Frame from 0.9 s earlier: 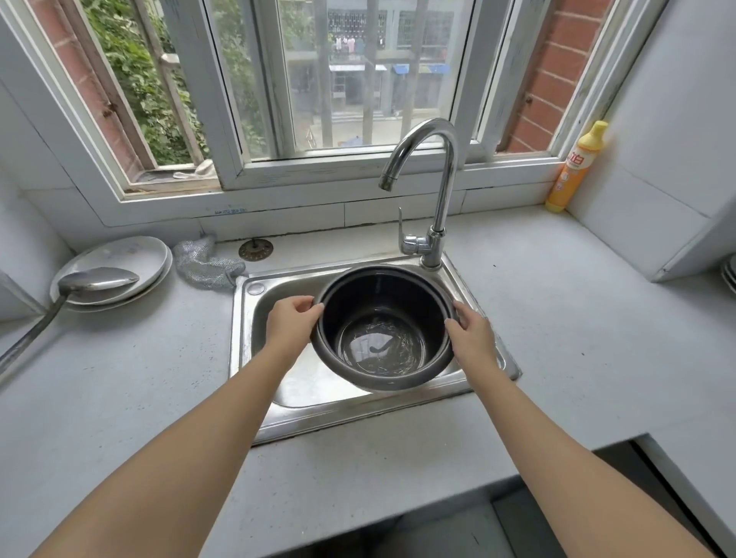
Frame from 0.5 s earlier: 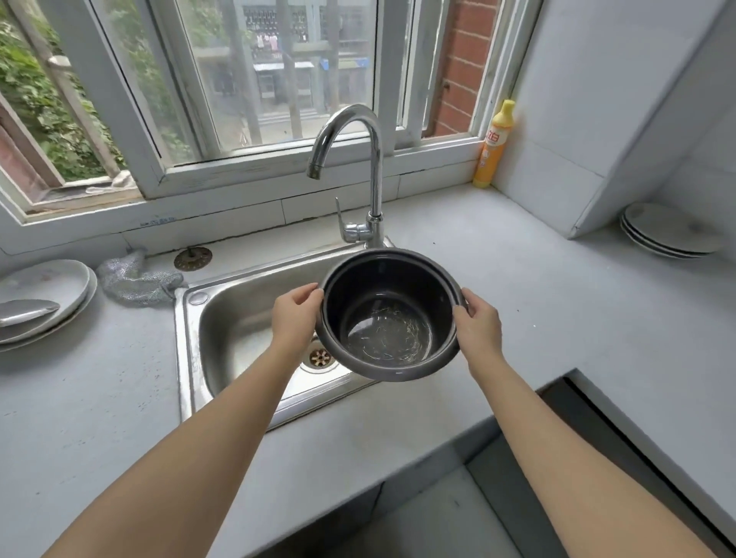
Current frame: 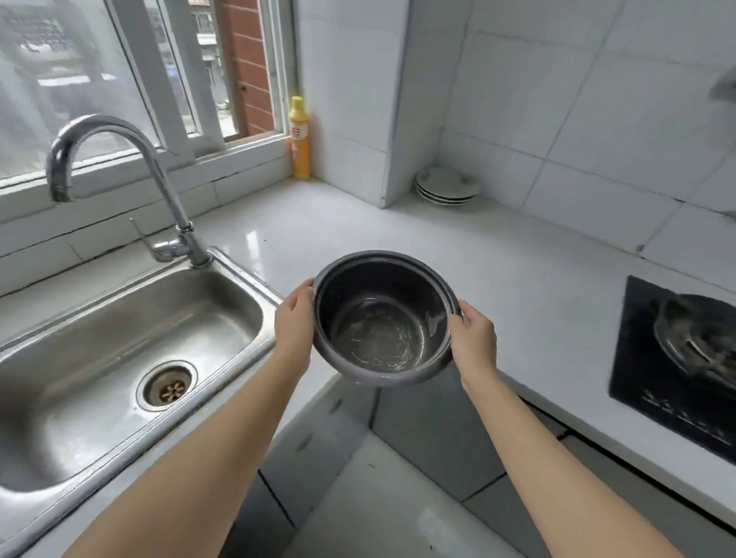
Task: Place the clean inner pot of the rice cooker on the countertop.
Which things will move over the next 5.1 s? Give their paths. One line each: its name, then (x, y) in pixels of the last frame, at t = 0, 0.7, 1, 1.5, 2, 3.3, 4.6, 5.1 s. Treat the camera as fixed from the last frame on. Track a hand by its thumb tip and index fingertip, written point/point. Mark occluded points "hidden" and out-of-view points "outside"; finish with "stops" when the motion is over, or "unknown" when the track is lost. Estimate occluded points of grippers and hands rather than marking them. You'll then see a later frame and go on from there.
black rice cooker inner pot: (384, 318) (734, 486) outside outside hidden hidden hidden outside
left hand: (313, 291)/(336, 280) (649, 389)/(681, 396) outside outside unknown
right hand: (456, 318)/(440, 308) outside outside unknown

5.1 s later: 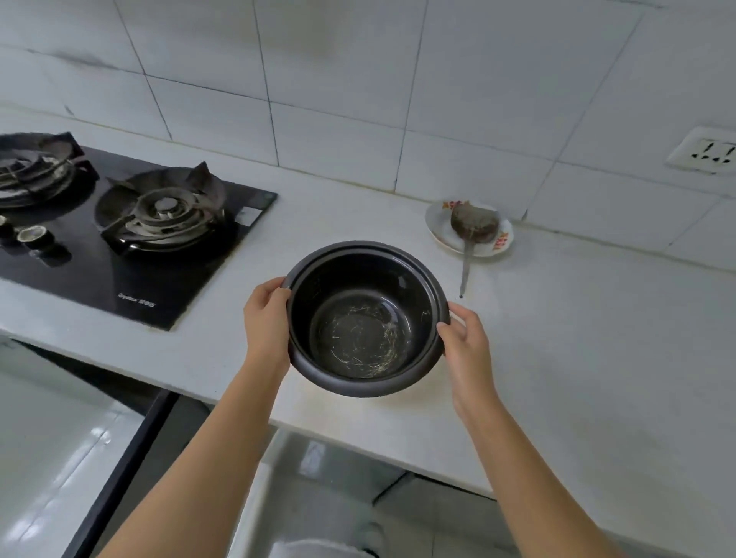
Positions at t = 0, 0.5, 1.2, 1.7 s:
black rice cooker inner pot: (365, 319) (326, 271) (320, 243) (322, 231)
left hand: (289, 298)/(296, 282) (258, 257)/(259, 246) (262, 227)/(264, 219) (267, 213)/(270, 209)
right hand: (437, 324)/(440, 301) (388, 267)/(388, 249) (374, 239)/(376, 228) (373, 229)/(377, 219)

